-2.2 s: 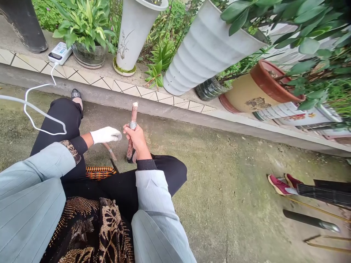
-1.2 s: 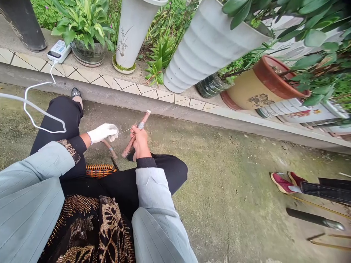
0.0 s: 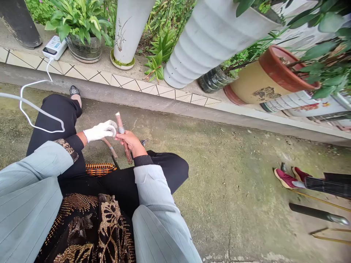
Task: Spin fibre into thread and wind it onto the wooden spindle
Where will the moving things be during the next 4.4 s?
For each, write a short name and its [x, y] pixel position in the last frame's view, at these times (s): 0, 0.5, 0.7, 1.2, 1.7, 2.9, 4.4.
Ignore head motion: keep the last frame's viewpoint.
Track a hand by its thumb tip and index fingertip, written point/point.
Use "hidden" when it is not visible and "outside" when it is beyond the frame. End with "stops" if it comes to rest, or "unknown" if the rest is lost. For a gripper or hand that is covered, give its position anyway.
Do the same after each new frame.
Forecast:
straight wooden spindle wound with grey thread: [123, 137] [122, 137] [121, 137] [121, 136] [123, 133] [150, 125] [146, 94]
small coil of grey thread: [113, 126] [111, 129] [111, 129] [112, 129] [112, 133] [108, 131] [124, 111]
left hand: [113, 134]/[113, 136] [114, 131]/[115, 131] [115, 130]/[115, 128] [115, 133]/[116, 131] [112, 138]/[116, 136] [111, 132]/[111, 134] [123, 112]/[122, 117]
right hand: [114, 135]/[116, 134] [114, 135]/[116, 133] [114, 135]/[116, 133] [114, 138]/[115, 134] [117, 133]/[118, 130] [150, 117]/[145, 117] [141, 91]/[141, 95]

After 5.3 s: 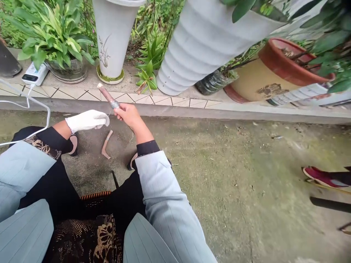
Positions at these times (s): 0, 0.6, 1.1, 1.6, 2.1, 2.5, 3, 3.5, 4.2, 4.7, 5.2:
straight wooden spindle wound with grey thread: [117, 107] [125, 108] [125, 109] [108, 128] [130, 114] [113, 137] [120, 132] [129, 119] [128, 128] [131, 120] [129, 120]
small coil of grey thread: [105, 121] [108, 113] [103, 120] [100, 115] [106, 124] [102, 115] [107, 123] [107, 121] [106, 114] [111, 131] [110, 124]
bent wooden stick: [106, 145] [106, 147] [100, 150] [93, 146] [95, 151] [97, 148] [88, 148] stops
left hand: [108, 123]/[108, 126] [110, 117]/[109, 120] [107, 124]/[104, 128] [103, 119]/[104, 123] [108, 127]/[108, 131] [104, 118]/[104, 121] [108, 127]/[110, 131] [108, 125]/[107, 129] [108, 118]/[111, 121] [112, 134]/[112, 139] [112, 127]/[112, 131]
right hand: [115, 109]/[115, 112] [122, 114]/[123, 119] [121, 111]/[124, 113] [107, 132]/[109, 133] [126, 117]/[127, 119] [112, 142]/[114, 142] [121, 136]/[125, 138] [125, 121]/[128, 125] [123, 132]/[123, 133] [130, 124]/[132, 127] [124, 123]/[125, 126]

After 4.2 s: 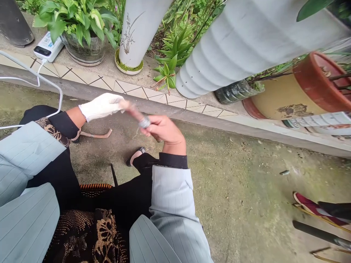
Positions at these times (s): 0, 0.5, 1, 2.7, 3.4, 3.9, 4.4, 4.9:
straight wooden spindle wound with grey thread: [145, 123] [144, 115] [147, 115] [157, 111] [140, 126] [144, 119] [148, 115] [130, 137]
small coil of grey thread: [121, 104] [124, 123] [123, 116] [124, 121] [123, 115] [126, 118] [123, 118] [124, 121]
left hand: [122, 109]/[125, 113] [125, 128]/[123, 132] [125, 120]/[123, 124] [125, 124]/[123, 128] [125, 120]/[123, 124] [128, 121]/[124, 127] [125, 121]/[123, 125] [124, 125]/[120, 128]
right hand: [140, 127]/[137, 128] [142, 119]/[143, 123] [141, 118]/[140, 121] [154, 109]/[154, 115] [140, 129]/[140, 131] [143, 124]/[144, 126] [144, 119]/[141, 123] [132, 141]/[135, 142]

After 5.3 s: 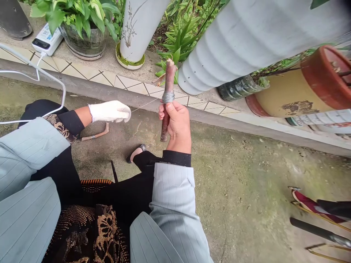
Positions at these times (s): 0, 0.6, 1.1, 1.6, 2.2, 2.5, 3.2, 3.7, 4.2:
straight wooden spindle wound with grey thread: [167, 102] [128, 136] [155, 109] [151, 115] [131, 134] [180, 98] [135, 137] [146, 113] [164, 101]
small coil of grey thread: [127, 115] [125, 108] [129, 121] [125, 112] [126, 119] [129, 119] [124, 104] [127, 120] [128, 112]
bent wooden stick: [97, 135] [97, 135] [103, 136] [105, 136] [105, 138] [112, 128] [114, 140] [121, 138] [122, 138]
left hand: [128, 119]/[126, 124] [126, 114]/[125, 117] [129, 125]/[128, 130] [126, 115]/[126, 120] [128, 124]/[123, 126] [132, 122]/[128, 127] [128, 108]/[125, 113] [128, 124]/[125, 129] [131, 117]/[128, 122]
right hand: [161, 102]/[157, 108] [131, 141]/[134, 140] [152, 112]/[152, 117] [147, 119]/[144, 121] [133, 138]/[137, 139] [175, 95]/[167, 100] [136, 141]/[140, 142] [143, 116]/[145, 120] [154, 105]/[149, 109]

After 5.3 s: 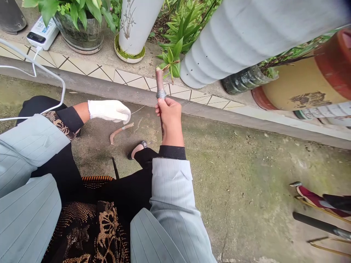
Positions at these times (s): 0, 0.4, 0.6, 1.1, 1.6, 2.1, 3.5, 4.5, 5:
straight wooden spindle wound with grey thread: [162, 99] [128, 137] [151, 106] [134, 132] [169, 99] [131, 133] [137, 127] [131, 134] [170, 92]
small coil of grey thread: [126, 116] [125, 106] [126, 106] [126, 111] [128, 118] [124, 98] [127, 115] [127, 107] [129, 114]
bent wooden stick: [120, 131] [113, 124] [109, 128] [107, 132] [109, 129] [103, 126] [114, 133] [113, 124] [110, 128]
left hand: [128, 120]/[125, 124] [128, 110]/[125, 115] [129, 110]/[126, 115] [129, 116]/[125, 121] [128, 122]/[125, 126] [126, 103]/[125, 107] [129, 120]/[126, 124] [129, 111]/[127, 116] [131, 118]/[128, 123]
right hand: [155, 97]/[153, 103] [132, 141]/[136, 142] [146, 109]/[142, 113] [135, 135]/[141, 136] [167, 91]/[161, 98] [133, 137]/[137, 138] [136, 130]/[142, 132] [133, 137]/[138, 138] [167, 91]/[157, 97]

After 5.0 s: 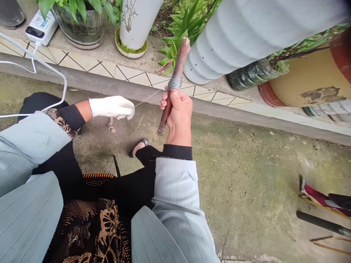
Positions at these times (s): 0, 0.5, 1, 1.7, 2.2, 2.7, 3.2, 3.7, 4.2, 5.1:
straight wooden spindle wound with grey thread: [173, 88] [134, 130] [161, 100] [164, 97] [134, 126] [153, 104] [133, 124] [163, 93] [156, 109] [165, 97]
small coil of grey thread: [130, 111] [129, 108] [131, 115] [130, 115] [127, 104] [129, 115] [126, 102] [131, 114] [130, 110] [129, 103]
bent wooden stick: [111, 125] [107, 122] [108, 128] [107, 125] [105, 127] [105, 125] [106, 126] [106, 124] [109, 128] [115, 135]
left hand: [133, 114]/[129, 120] [130, 112]/[128, 116] [130, 119]/[128, 123] [130, 119]/[127, 123] [129, 109]/[126, 112] [129, 120]/[128, 124] [129, 107]/[127, 111] [131, 119]/[129, 123] unknown
right hand: [170, 86]/[160, 93] [136, 134]/[141, 135] [157, 97]/[158, 104] [157, 95]/[155, 102] [135, 130]/[140, 131] [148, 105]/[151, 110] [134, 129]/[138, 131] [158, 93]/[154, 100] [154, 112]/[149, 114] [159, 103]/[149, 106]

